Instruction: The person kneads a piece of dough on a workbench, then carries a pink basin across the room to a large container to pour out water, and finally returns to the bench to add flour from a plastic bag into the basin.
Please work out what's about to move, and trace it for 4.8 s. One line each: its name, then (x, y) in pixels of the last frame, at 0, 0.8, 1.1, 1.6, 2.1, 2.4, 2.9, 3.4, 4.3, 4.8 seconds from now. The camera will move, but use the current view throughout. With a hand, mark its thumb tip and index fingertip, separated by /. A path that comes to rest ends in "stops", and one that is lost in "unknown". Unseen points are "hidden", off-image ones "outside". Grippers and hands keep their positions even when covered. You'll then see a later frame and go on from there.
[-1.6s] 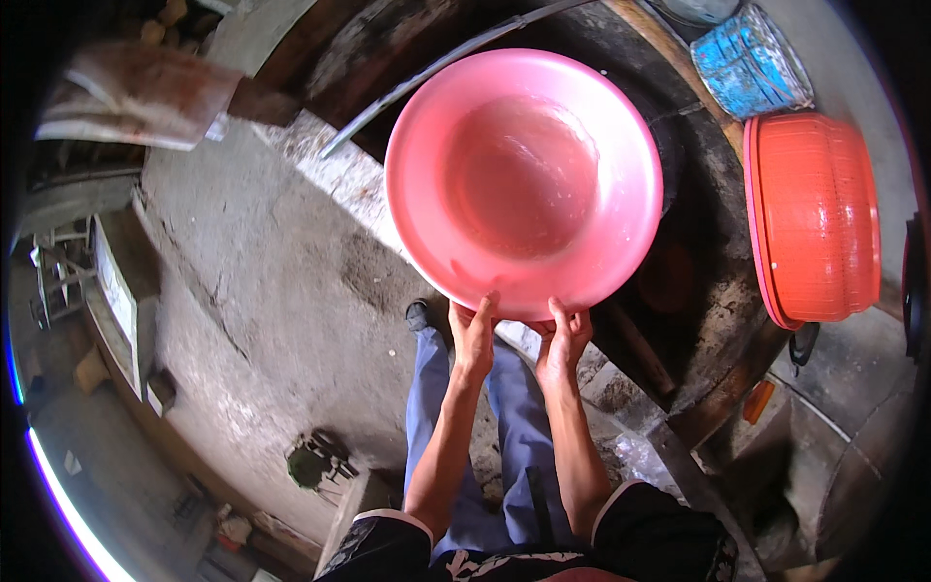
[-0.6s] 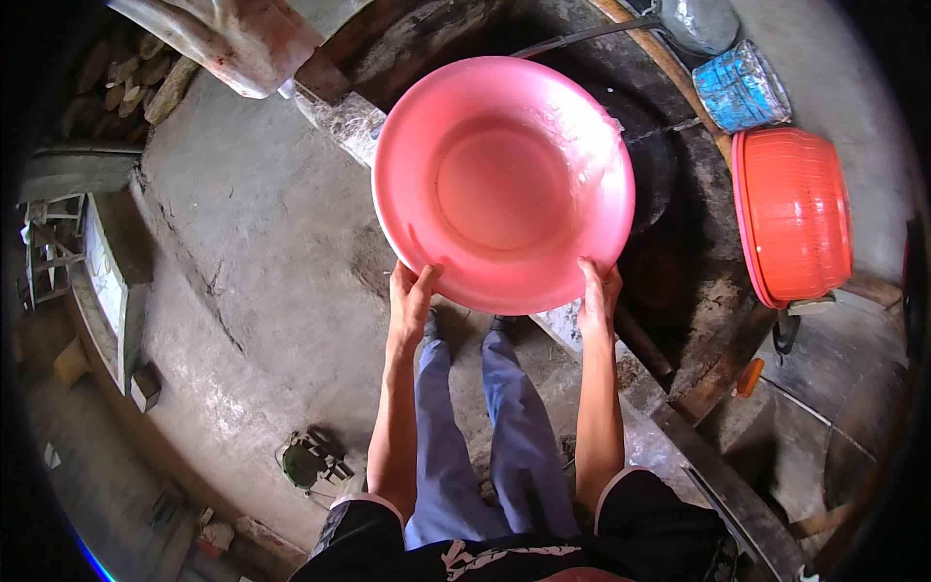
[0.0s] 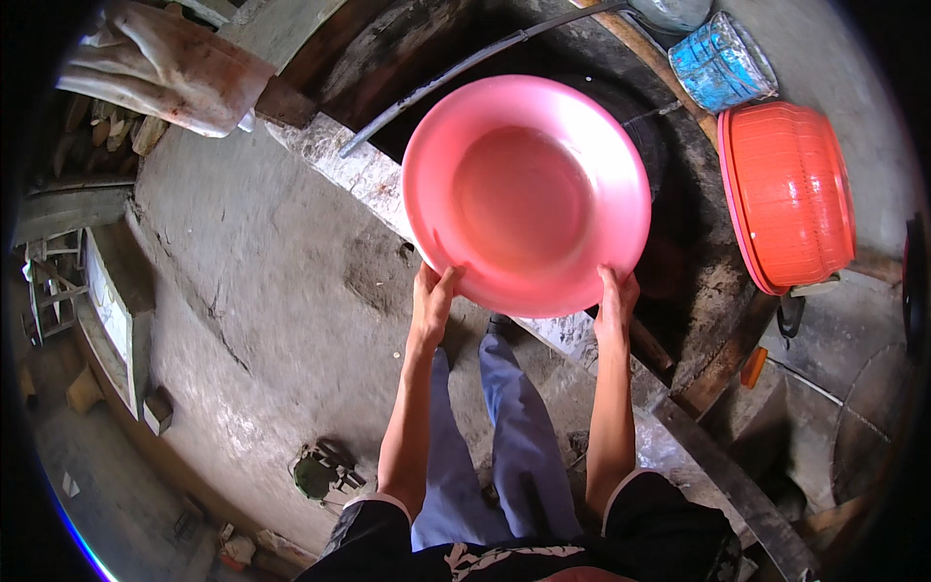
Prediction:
pink plastic basin: (525, 196) (539, 155) (501, 150) (532, 167) (526, 171) (532, 155) (545, 214) (609, 189) (581, 154) (638, 157)
left hand: (459, 268)/(453, 254) (472, 223)/(462, 211) (436, 227)/(428, 217) (466, 231)/(460, 225) (466, 248)/(457, 234) (470, 225)/(463, 217) (480, 275)/(473, 267) (527, 285)/(528, 296) (487, 245)/(496, 233) (514, 271)/(488, 251)
right hand: (600, 271)/(606, 264) (618, 233)/(624, 226) (590, 223)/(596, 217) (611, 238)/(614, 230) (613, 242)/(618, 233) (615, 220)/(619, 213) (628, 274)/(629, 267) (635, 238)/(648, 201) (618, 249)/(612, 226) (662, 286)/(667, 275)

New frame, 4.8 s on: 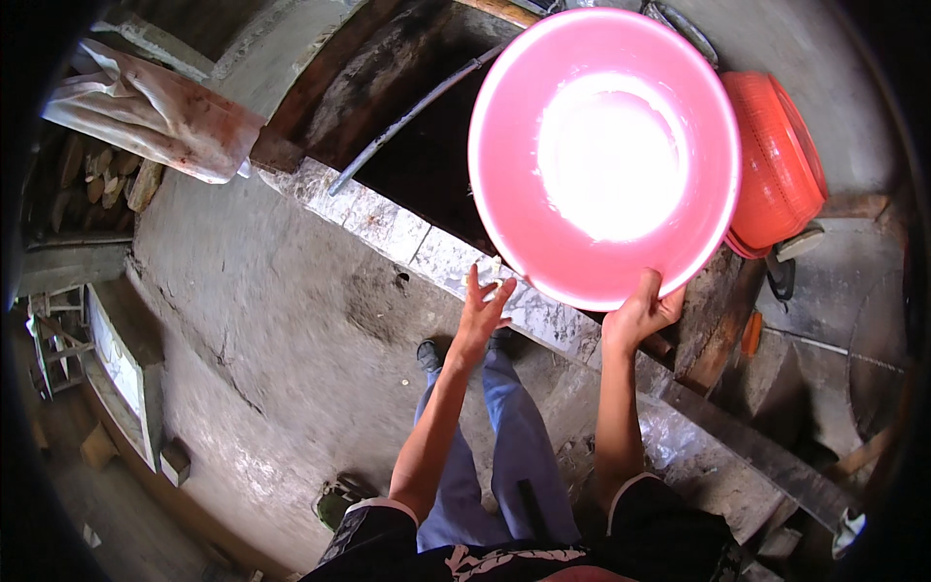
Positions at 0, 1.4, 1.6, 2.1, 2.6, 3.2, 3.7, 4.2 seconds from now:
pink plastic basin: (605, 159) (491, 230) (527, 185) (517, 187) (512, 202) (530, 153) (517, 154) (519, 222)
left hand: (507, 286)/(480, 272) (452, 295)/(456, 282) (458, 294)/(444, 274) (488, 296)/(485, 277) (485, 293)/(475, 280) (507, 223)/(495, 208) (494, 225)/(481, 210) (482, 315)/(480, 306)
right hand: (649, 277)/(652, 265) (541, 297)/(514, 283) (582, 279)/(574, 262) (577, 289)/(600, 272) (594, 262)/(620, 246) (630, 131)/(644, 124) (584, 150)/(619, 137) (592, 272)/(611, 250)

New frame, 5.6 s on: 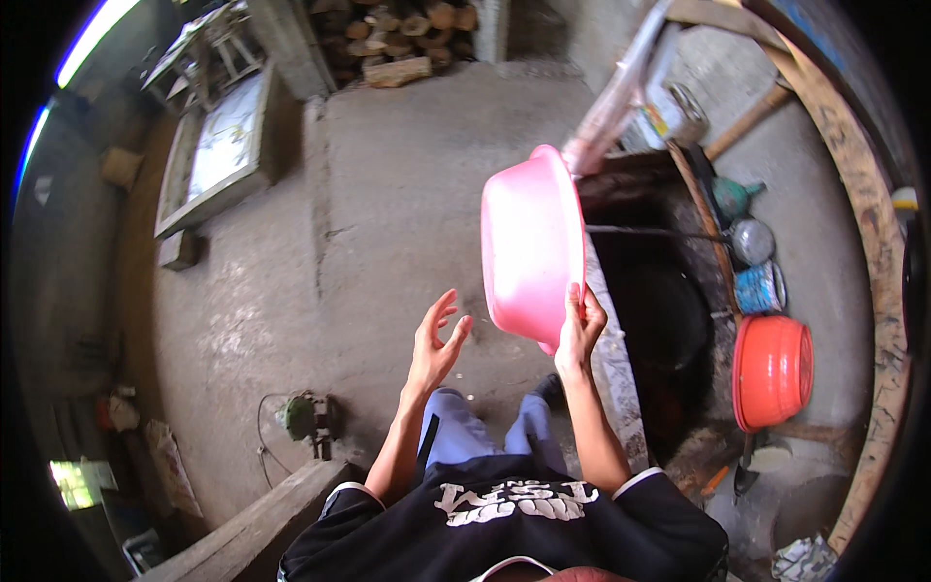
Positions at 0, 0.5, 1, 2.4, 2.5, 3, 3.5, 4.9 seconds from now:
pink plastic basin: (534, 247) (321, 250) (222, 293) (133, 260) (132, 251) (138, 199) (157, 165) (203, 75)
left hand: (469, 321)/(456, 293) (329, 327)/(297, 315) (219, 320)/(214, 340) (144, 307)/(135, 340) (140, 299)/(129, 327) (120, 250)/(107, 251) (128, 206)/(119, 206) (172, 90)/(172, 81)
right hand: (576, 290)/(563, 289) (351, 228)/(348, 213) (245, 297)/(222, 297) (151, 215)/(154, 194) (150, 210)/(155, 189) (158, 183)/(170, 164) (173, 163)/(188, 148) (199, 92)/(211, 86)

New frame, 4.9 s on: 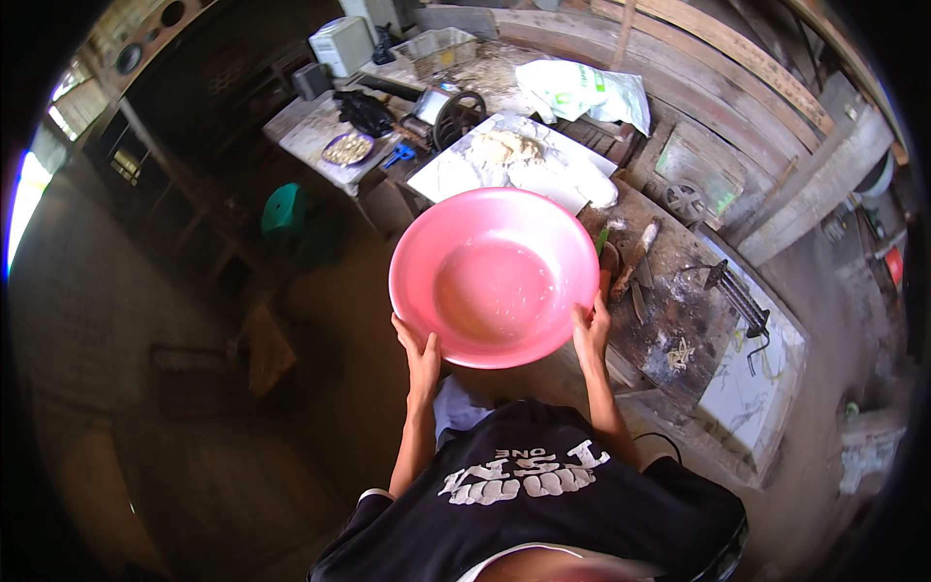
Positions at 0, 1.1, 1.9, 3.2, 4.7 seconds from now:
pink plastic basin: (495, 276) (529, 259) (563, 260) (620, 253) (620, 253)
small plastic bag of flour: (589, 180) (589, 180) (589, 180) (671, 283) (657, 245)
left hand: (436, 335)/(392, 315) (465, 305)/(458, 263) (485, 273)/(467, 231) (608, 279)/(616, 244) (564, 278)/(569, 268)
right hand: (575, 312)/(589, 293) (573, 388)/(601, 391) (600, 339)/(640, 332) (679, 313)/(682, 311) (656, 286)/(674, 263)

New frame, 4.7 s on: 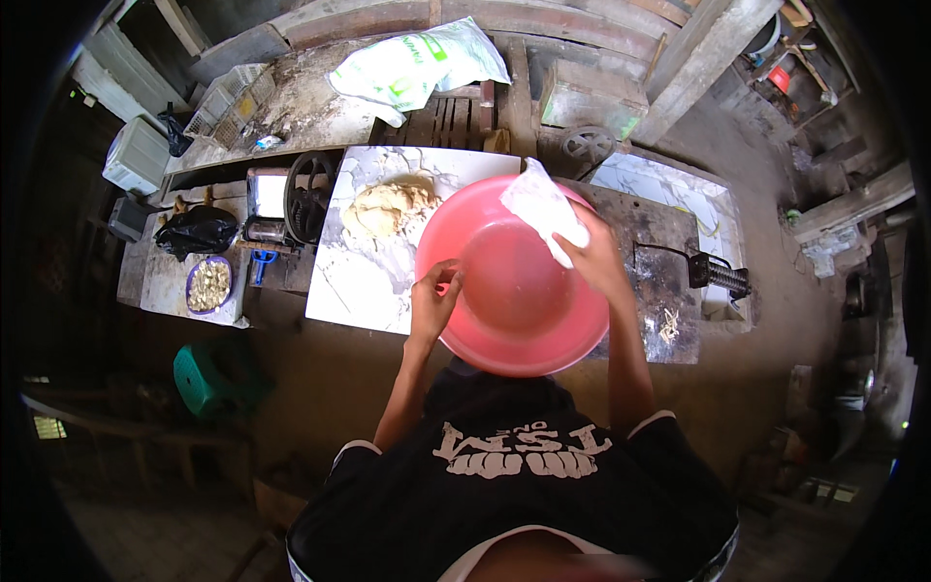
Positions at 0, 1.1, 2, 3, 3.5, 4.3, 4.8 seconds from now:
small plastic bag of flour: (544, 210) (588, 273) (526, 248) (503, 206) (535, 216) (522, 230) (556, 263)
left hand: (459, 280)/(457, 265) (457, 278)/(459, 267) (432, 299)/(435, 287) (463, 207)/(467, 199) (499, 216)/(502, 210) (487, 235)/(494, 223) (537, 267)/(545, 241)
right hand: (558, 241)/(564, 207) (592, 291)/(594, 266) (540, 249)/(543, 227) (517, 214)/(507, 196) (554, 227)/(544, 208) (536, 235)/(529, 215) (574, 273)/(572, 252)

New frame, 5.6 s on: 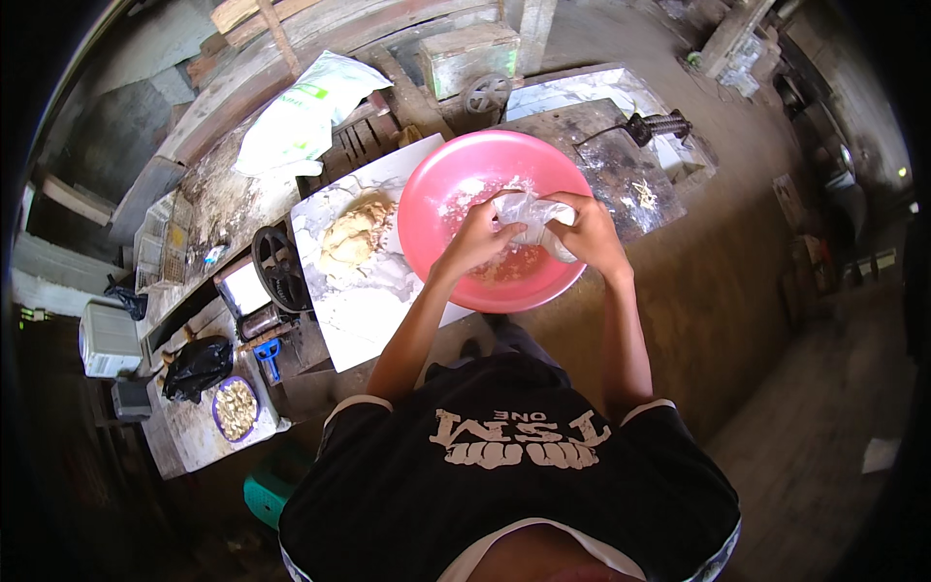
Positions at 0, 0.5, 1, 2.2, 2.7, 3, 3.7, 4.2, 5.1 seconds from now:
small plastic bag of flour: (535, 220) (539, 202) (539, 181) (438, 219) (468, 209) (490, 205) (579, 224) (588, 207) (520, 197)
left hand: (524, 231)/(524, 204) (526, 219)/(527, 191) (526, 195)/(531, 166) (422, 234)/(421, 205) (454, 225)/(456, 196) (473, 217)/(470, 197) (472, 251)/(473, 240) (482, 252)/(482, 243) (477, 265)/(456, 245)
right hand: (554, 225)/(545, 206) (563, 210)/(557, 191) (559, 189)/(551, 171) (460, 215)/(444, 202) (487, 208)/(471, 197) (514, 205)/(502, 192) (596, 234)/(597, 219) (605, 226)/(610, 219) (547, 208)/(546, 198)

